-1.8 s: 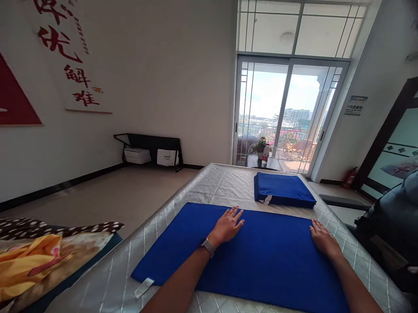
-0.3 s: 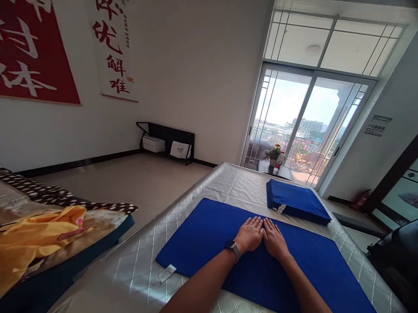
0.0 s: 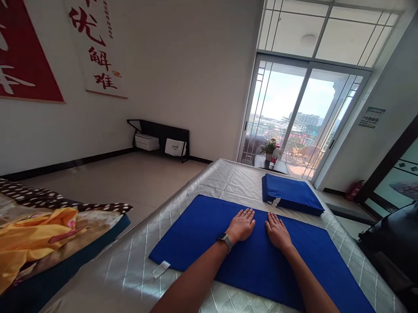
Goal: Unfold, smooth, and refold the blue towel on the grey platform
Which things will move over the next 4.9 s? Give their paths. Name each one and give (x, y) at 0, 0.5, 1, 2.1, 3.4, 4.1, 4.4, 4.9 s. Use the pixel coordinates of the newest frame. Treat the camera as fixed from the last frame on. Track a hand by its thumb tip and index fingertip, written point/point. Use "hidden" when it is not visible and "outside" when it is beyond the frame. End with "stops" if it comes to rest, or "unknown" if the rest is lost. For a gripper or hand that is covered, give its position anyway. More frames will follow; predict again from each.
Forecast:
left hand: (255, 222)/(256, 213) (224, 212)/(226, 203) (201, 205)/(201, 197) (258, 233)/(261, 223) (191, 223)/(196, 212) (259, 223)/(261, 215) (256, 224)/(257, 214) (208, 208)/(210, 200)
right hand: (266, 224)/(269, 215) (307, 234)/(309, 226) (318, 237)/(320, 232) (257, 236)/(256, 221) (328, 262)/(327, 249) (260, 222)/(259, 213) (263, 223)/(264, 214) (322, 240)/(321, 231)

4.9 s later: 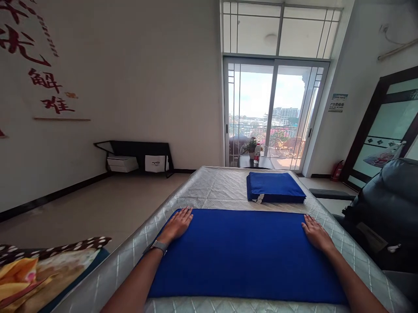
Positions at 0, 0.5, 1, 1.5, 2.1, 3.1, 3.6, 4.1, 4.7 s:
left hand: (190, 220)/(193, 211) (176, 221)/(181, 214) (179, 219)/(178, 211) (179, 218)/(177, 211) (180, 216)/(178, 209) (244, 222)/(246, 213) (192, 217)/(194, 210) (190, 216)/(189, 208) (235, 230)/(237, 215)
right hand: (305, 224)/(305, 217) (304, 226)/(305, 217) (305, 226)/(306, 218) (305, 226)/(305, 217) (306, 225)/(305, 217) (247, 222)/(247, 214) (294, 225)/(295, 216) unknown

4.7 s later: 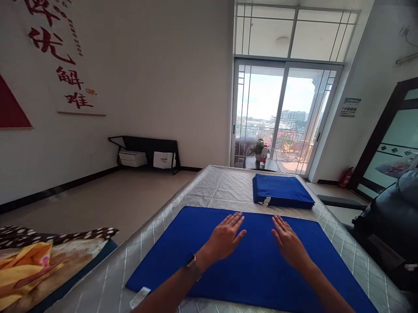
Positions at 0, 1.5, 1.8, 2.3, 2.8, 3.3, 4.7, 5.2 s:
left hand: (242, 232)/(244, 217) (181, 252)/(181, 233) (248, 272)/(246, 247) (230, 277)/(231, 250) (166, 270)/(172, 250) (234, 237)/(231, 222) (194, 221)/(190, 211) (249, 227)/(247, 216)

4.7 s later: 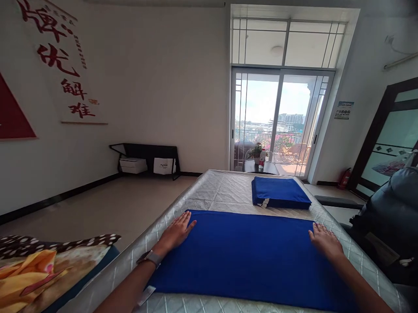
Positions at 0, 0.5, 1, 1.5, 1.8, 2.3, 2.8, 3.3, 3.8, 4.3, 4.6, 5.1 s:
left hand: (195, 223)/(192, 214) (248, 227)/(246, 217) (197, 217)/(194, 210) (195, 217)/(191, 209) (196, 217)/(191, 209) (195, 217)/(191, 209) (195, 217)/(192, 209) (196, 216)/(193, 209) (236, 223)/(236, 218) (251, 224)/(252, 217) stops
right hand: (300, 231)/(302, 223) (248, 225)/(250, 216) (307, 229)/(308, 221) (307, 229)/(309, 221) (307, 229)/(308, 221) (307, 229)/(308, 221) (307, 229)/(309, 221) (307, 229)/(308, 221) (271, 224)/(270, 215) (249, 226)/(249, 216) stops

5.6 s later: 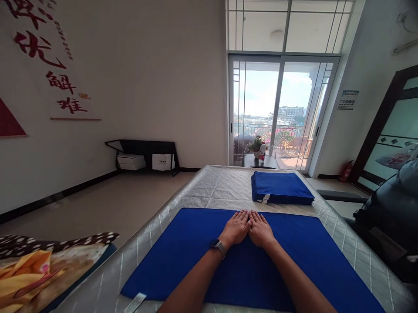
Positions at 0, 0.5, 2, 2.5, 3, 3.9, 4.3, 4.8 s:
left hand: (250, 224)/(252, 215) (248, 223)/(248, 214) (237, 220)/(235, 210) (228, 221)/(227, 212) (221, 220)/(220, 211) (204, 217)/(203, 208) (189, 214)/(186, 208) (196, 212)/(190, 205)
right hand: (249, 225)/(249, 213) (249, 223)/(252, 213) (260, 222)/(264, 212) (269, 222)/(272, 212) (269, 222)/(272, 212) (298, 224)/(300, 215) (307, 223)/(310, 216) (306, 221)/(308, 213)

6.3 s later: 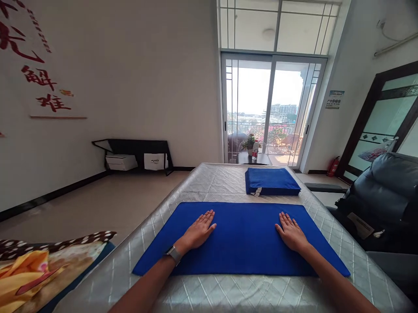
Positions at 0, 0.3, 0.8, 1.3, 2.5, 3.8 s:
left hand: (215, 226)/(215, 214) (185, 230)/(183, 218) (186, 229)/(184, 217) (180, 227)/(175, 218) (248, 237)/(243, 221) (174, 241)/(174, 227)
right hand: (277, 225)/(280, 215) (303, 232)/(306, 221) (303, 232)/(306, 221) (303, 231)/(306, 221) (243, 237)/(246, 223) (308, 240)/(311, 228)

